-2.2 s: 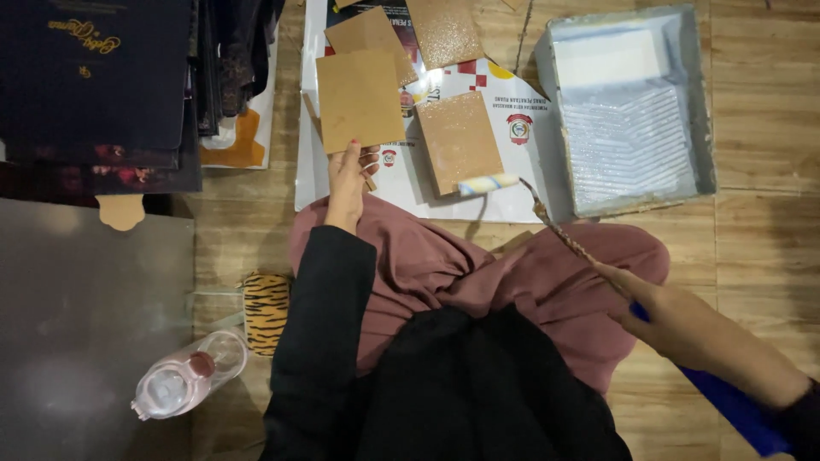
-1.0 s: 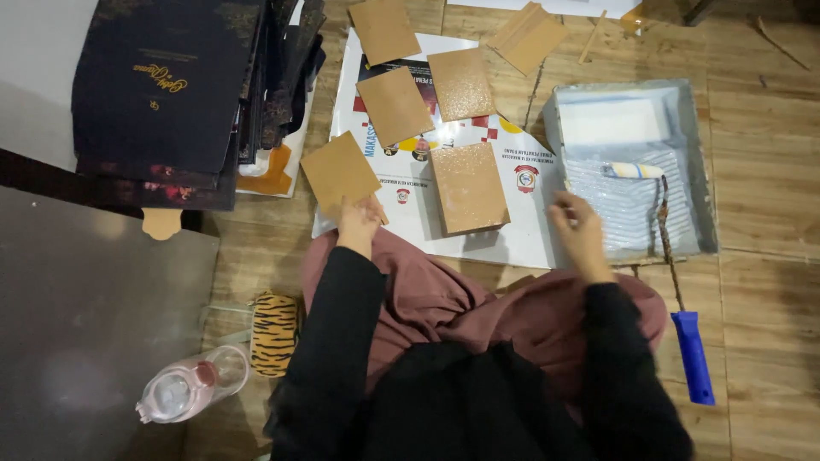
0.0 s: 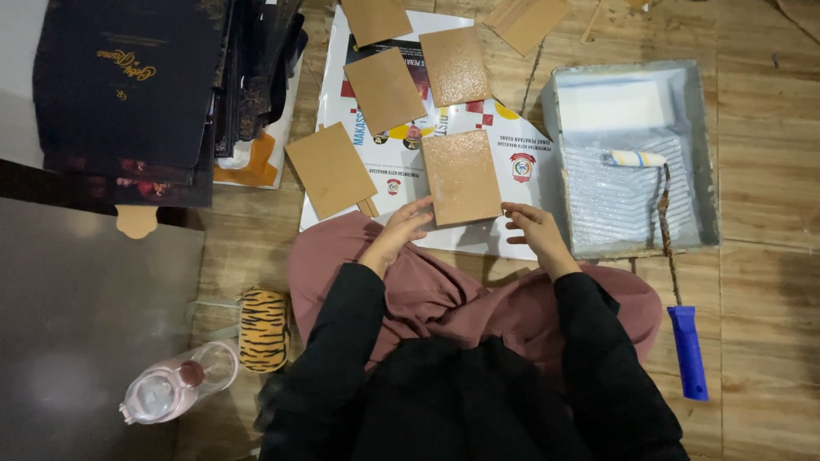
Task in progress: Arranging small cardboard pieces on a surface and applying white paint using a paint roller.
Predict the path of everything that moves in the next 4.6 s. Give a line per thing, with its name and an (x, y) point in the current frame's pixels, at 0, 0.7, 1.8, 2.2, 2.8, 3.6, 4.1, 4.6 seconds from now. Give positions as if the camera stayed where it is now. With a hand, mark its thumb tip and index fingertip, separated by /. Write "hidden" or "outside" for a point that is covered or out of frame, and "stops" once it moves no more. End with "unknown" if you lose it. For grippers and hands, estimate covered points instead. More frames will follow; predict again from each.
brown cardboard rectangle: (331, 170) (331, 170) (331, 170) (331, 170) (331, 170) (346, 125) (490, 191) (487, 198)
brown cardboard rectangle: (461, 177) (461, 177) outside hidden hidden hidden hidden hidden
left hand: (432, 215)/(431, 197) (424, 215)/(423, 210) outside (333, 118)/(334, 107) (295, 187)/(287, 198) (334, 178)/(328, 175) (454, 235)/(452, 233) (455, 233)/(452, 234)
right hand: (513, 216)/(505, 206) (509, 212)/(501, 210) (537, 184)/(526, 180) (528, 197)/(520, 191) (532, 205)/(524, 200) (532, 209)/(526, 202) (517, 213)/(517, 207) (522, 215)/(519, 214)

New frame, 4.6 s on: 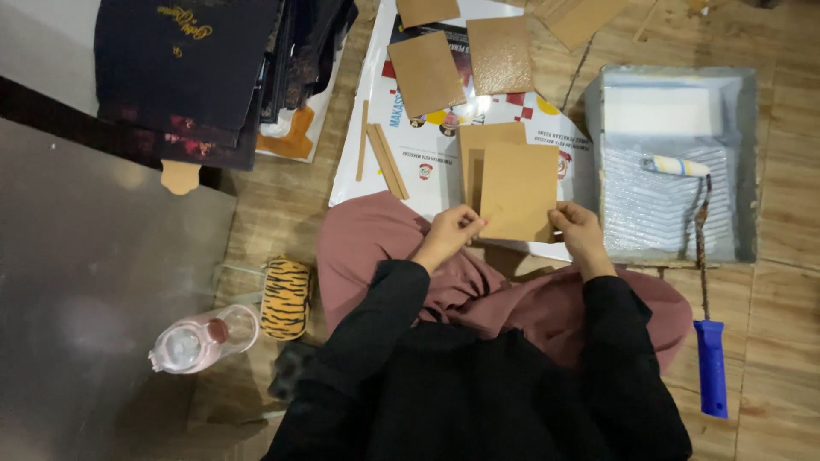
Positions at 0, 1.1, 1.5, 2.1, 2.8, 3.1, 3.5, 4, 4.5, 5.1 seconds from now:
paint roller with blue handle: (702, 257) (702, 257) (702, 257) (702, 267) (715, 235) (696, 214) (691, 232) (713, 268) (760, 282) (590, 281)
brown cardboard rectangle: (519, 191) (498, 162) (492, 165) (500, 168) stops
left hand: (483, 223)/(479, 224) (470, 217)/(451, 181) (470, 221)/(452, 179) (473, 220)/(462, 179) (470, 219)/(463, 179) (470, 219)/(463, 179) (472, 219)/(465, 180) (470, 217)/(464, 180) (469, 217)/(465, 183) (471, 215)/(456, 188)
right hand: (553, 212)/(549, 210) (541, 203)/(539, 182) (533, 208)/(539, 189) (687, 298)/(730, 283) (723, 283)/(726, 248) (707, 253)/(703, 217) (702, 277)/(701, 242) (738, 325)/(729, 280) (774, 336)/(778, 293) (619, 356)/(606, 292)

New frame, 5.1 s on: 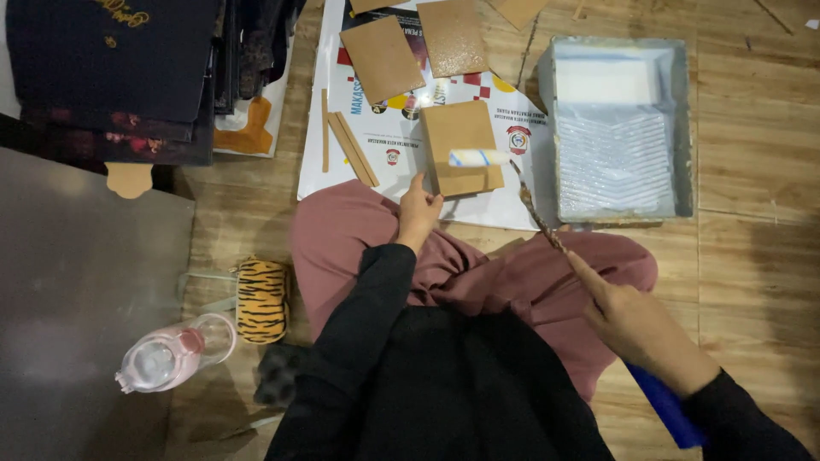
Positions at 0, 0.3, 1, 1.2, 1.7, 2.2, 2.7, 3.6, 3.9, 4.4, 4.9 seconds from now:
paint roller with blue handle: (559, 245) (542, 240) (547, 234) (558, 248) (532, 173) (576, 262) (523, 197) (563, 267) (546, 247) (516, 161) (550, 260)
left hand: (438, 198)/(420, 173) (440, 199)/(437, 205) (440, 200)/(441, 205) (440, 201)/(441, 206) (440, 200)/(441, 205) (426, 200)/(419, 184) (399, 181)/(382, 162) (395, 183)/(381, 164) stops
right hand: (593, 310)/(574, 253) (579, 297)/(551, 246) (590, 293)/(563, 245) (598, 301)/(570, 255) (558, 215)/(541, 180) (622, 321)/(588, 264) (560, 236)/(531, 197) (610, 329)/(578, 267) (592, 303)/(561, 257) (540, 203)/(525, 169) (599, 319)/(565, 267)

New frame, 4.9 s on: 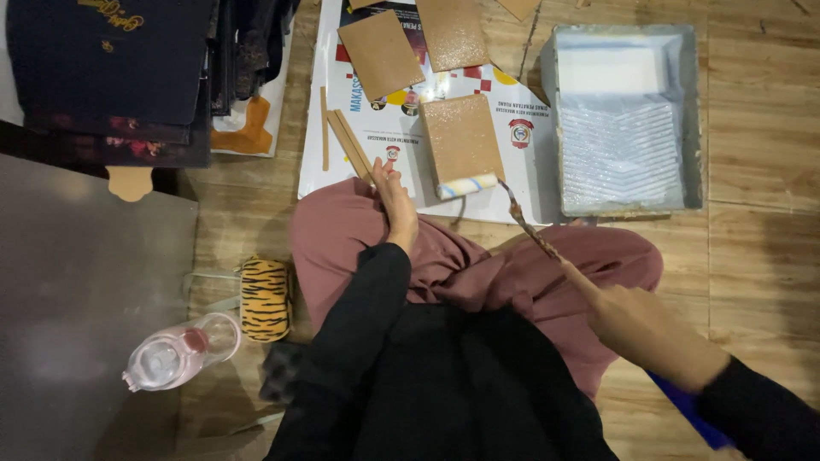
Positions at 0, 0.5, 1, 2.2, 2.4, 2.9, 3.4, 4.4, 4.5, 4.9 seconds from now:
paint roller with blue handle: (553, 254) (565, 219) (561, 197) (655, 196) stops
left hand: (394, 177)/(381, 159) (394, 176)/(380, 158) (396, 176)/(381, 158) (425, 184)/(430, 169) (424, 184)/(429, 168) (424, 185)/(426, 167) (424, 185)/(429, 168) (423, 181)/(425, 173) stops
right hand: (603, 313)/(569, 260) (601, 270)/(577, 223) (591, 237)/(571, 195) (662, 234)/(674, 213) (636, 187)/(638, 169) (508, 183)/(506, 173) (505, 181)/(502, 170) (508, 182)/(500, 183) (507, 182)/(500, 183) (508, 183)/(504, 177)

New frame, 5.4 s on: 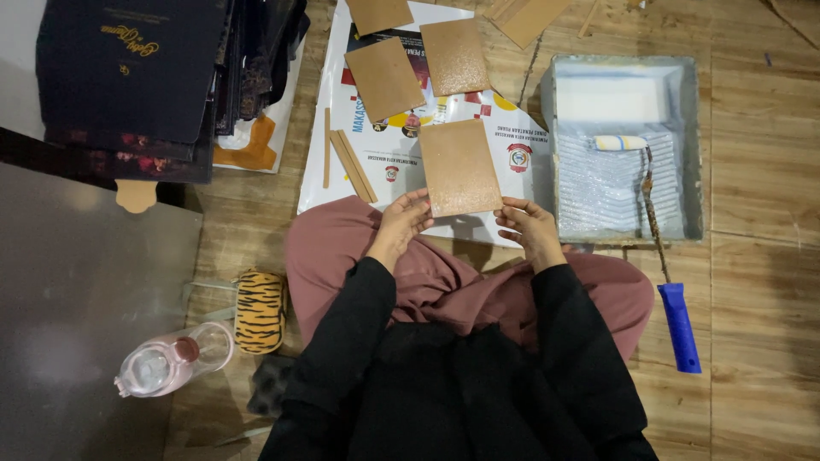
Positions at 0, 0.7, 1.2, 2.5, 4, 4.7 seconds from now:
brown cardboard rectangle: (455, 56) (455, 56) (455, 56) (456, 51) outside outside
left hand: (427, 205)/(425, 193) (428, 208)/(427, 196) (418, 204)/(411, 186) (404, 203)/(401, 142) (406, 199)/(404, 147) (414, 200)/(417, 194)
right hand: (507, 209)/(507, 202) (506, 215)/(506, 207) (520, 204)/(519, 196) (491, 84)/(495, 83) (575, 175)/(558, 168) (532, 210)/(529, 198)

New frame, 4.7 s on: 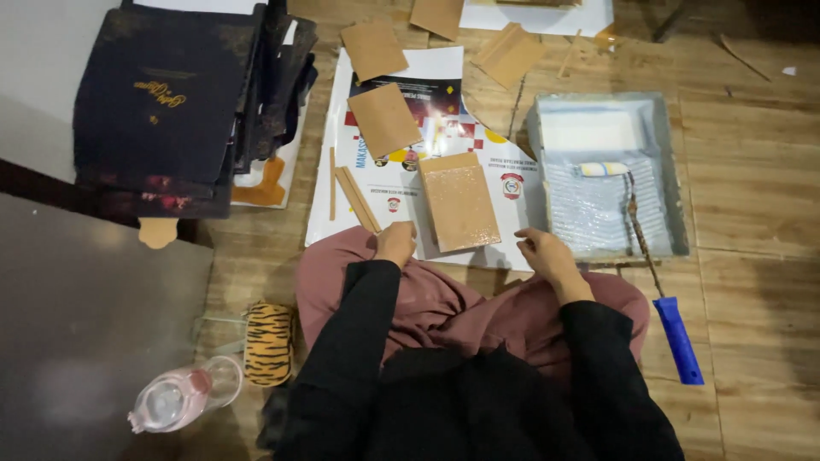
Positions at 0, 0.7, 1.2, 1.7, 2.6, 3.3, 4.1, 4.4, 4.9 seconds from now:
brown cardboard rectangle: (461, 207) (461, 207) (461, 207) (462, 212) (461, 209) (460, 213) (460, 209) (465, 215) (490, 184)
left hand: (409, 242)/(412, 237) (419, 222)/(416, 223) (418, 227)/(422, 228) (431, 221)/(429, 222) (425, 226)/(428, 219) (425, 227)/(424, 221) (423, 228)/(422, 221) (425, 232)/(425, 225) (380, 209)/(402, 199)
right hand: (523, 249)/(519, 237) (521, 250)/(516, 242) (510, 242)/(512, 224) (503, 227)/(498, 228) (503, 235)/(499, 224) (503, 237)/(499, 226) (504, 237)/(501, 224) (504, 245)/(500, 237) (523, 235)/(523, 221)

